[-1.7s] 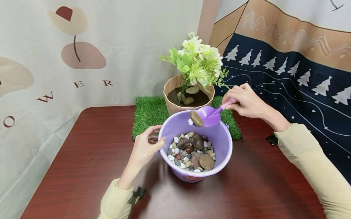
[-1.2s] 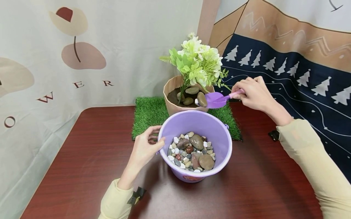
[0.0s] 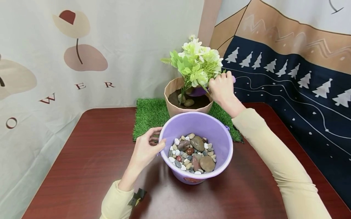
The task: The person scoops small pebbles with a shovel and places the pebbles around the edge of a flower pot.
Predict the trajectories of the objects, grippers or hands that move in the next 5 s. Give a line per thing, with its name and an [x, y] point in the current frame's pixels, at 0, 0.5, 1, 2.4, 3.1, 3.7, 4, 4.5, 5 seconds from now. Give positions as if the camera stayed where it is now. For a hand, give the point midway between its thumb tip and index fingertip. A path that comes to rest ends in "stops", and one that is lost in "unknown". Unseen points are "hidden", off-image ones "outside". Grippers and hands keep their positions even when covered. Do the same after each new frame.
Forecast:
purple plastic shovel: [201, 91] [197, 91] [199, 89] [204, 132] [195, 132] [192, 133] [195, 135] [193, 140] [192, 142]
dark gray-brown stone: [184, 145] [184, 145] [184, 145] [184, 145] [184, 145] [184, 145] [184, 145] [183, 149] [178, 155]
right hand: [208, 87] [206, 85] [209, 83] [214, 123] [201, 127] [195, 124] [198, 125] [195, 128] [195, 130]

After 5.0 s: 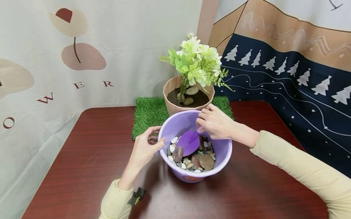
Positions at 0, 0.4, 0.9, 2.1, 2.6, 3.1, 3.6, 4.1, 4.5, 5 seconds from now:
purple plastic shovel: [191, 141] [192, 148] [194, 145] [213, 106] [217, 96] [219, 92] [221, 89] [211, 101] [203, 124] [200, 128]
dark gray-brown stone: [178, 154] [177, 159] [179, 156] [196, 104] [200, 95] [201, 92] [189, 100] stops
right hand: [194, 129] [194, 135] [198, 132] [224, 100] [229, 91] [228, 85] [233, 81] [228, 91] [214, 110] [207, 121]

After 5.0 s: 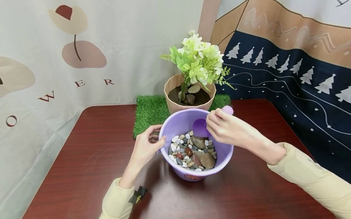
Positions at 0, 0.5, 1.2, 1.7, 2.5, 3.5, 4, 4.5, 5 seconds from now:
purple plastic shovel: [202, 127] [201, 126] [204, 130] [198, 136] [190, 143] [196, 138] [206, 121] [210, 105] [203, 98]
large olive-brown stone: [198, 142] [198, 142] [193, 145] [186, 146] [179, 158] [185, 152] [192, 128] [194, 107] [186, 98]
right hand: [208, 120] [205, 120] [207, 118] [201, 123] [194, 131] [203, 126] [215, 112] [219, 100] [212, 94]

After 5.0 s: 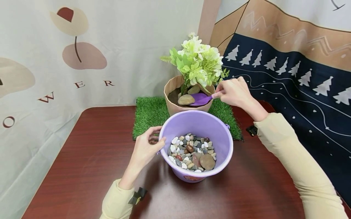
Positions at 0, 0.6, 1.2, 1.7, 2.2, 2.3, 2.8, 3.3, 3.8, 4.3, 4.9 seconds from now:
purple plastic shovel: [203, 99] [194, 103] [197, 100] [204, 114] [207, 132] [207, 135] [206, 140] [197, 145] [196, 143] [193, 143] [192, 144]
large olive-brown stone: [186, 100] [175, 100] stops
right hand: [211, 96] [202, 101] [210, 97] [221, 105] [216, 123] [215, 125] [216, 131] [205, 136] [203, 133] [197, 133] [197, 134]

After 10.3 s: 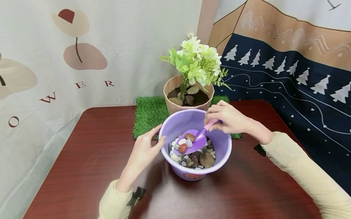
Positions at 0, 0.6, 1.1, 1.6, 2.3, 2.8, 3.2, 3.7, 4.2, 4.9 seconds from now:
purple plastic shovel: [196, 139] [201, 132] [208, 121] [215, 108] [212, 95] [207, 94] [205, 93] [200, 114] [202, 128] [199, 130]
bunch of small red, brown and white pebbles: [185, 143] [190, 134] [198, 121] [205, 107] [201, 96] [189, 101] [187, 103] hidden hidden hidden
right hand: [202, 129] [209, 123] [217, 115] [225, 103] [222, 88] [218, 84] [218, 83] [216, 102] [209, 123] [206, 125]

